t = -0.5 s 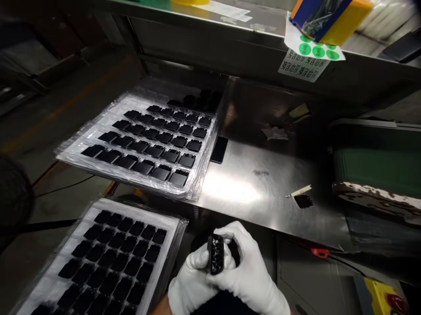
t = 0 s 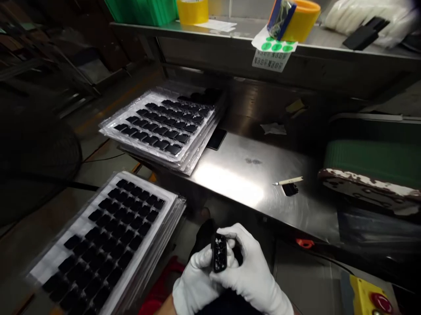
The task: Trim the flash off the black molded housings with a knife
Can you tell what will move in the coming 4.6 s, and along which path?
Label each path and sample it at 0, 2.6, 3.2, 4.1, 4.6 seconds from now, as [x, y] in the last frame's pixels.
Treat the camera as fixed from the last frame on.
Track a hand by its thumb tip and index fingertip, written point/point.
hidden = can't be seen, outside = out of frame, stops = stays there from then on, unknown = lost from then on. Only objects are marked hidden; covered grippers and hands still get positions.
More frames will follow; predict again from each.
black molded housing: [290, 189] [290, 189] [270, 170] [261, 154] [260, 157]
right hand: [217, 273]/[217, 240] [235, 153]/[244, 150] [287, 157]/[288, 154] [285, 130]/[302, 112] [278, 136]/[292, 121]

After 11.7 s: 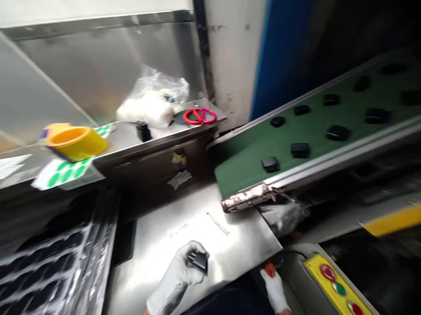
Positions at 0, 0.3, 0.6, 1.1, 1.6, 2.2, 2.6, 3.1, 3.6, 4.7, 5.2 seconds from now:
black molded housing: [198, 261] [192, 261] [183, 262] [165, 266] [163, 259] [170, 246] [172, 250] [170, 251] [172, 246] [183, 260] outside

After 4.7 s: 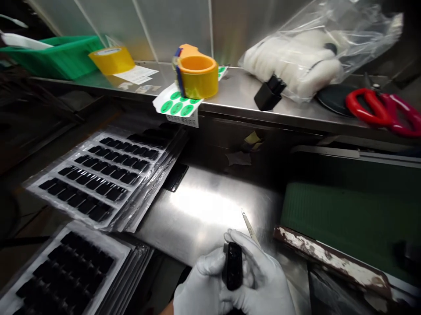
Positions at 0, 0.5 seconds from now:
black molded housing: [233, 265] [168, 266]
right hand: [219, 292]/[230, 236] [169, 278]/[175, 249]

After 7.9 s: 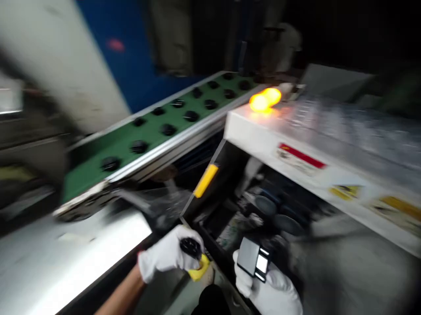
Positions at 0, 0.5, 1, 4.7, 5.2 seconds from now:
black molded housing: hidden hidden hidden [98, 300] outside

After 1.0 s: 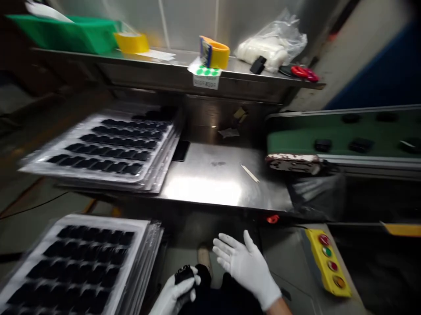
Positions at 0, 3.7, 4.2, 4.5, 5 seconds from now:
black molded housing: [184, 276] [222, 181] [222, 181] hidden hidden
black molded housing: hidden outside [250, 187] [228, 164] [217, 156]
slim trimming knife with pale handle: [250, 173] [250, 173] [250, 173] [246, 178] [236, 188]
left hand: [199, 271]/[203, 266] outside unknown

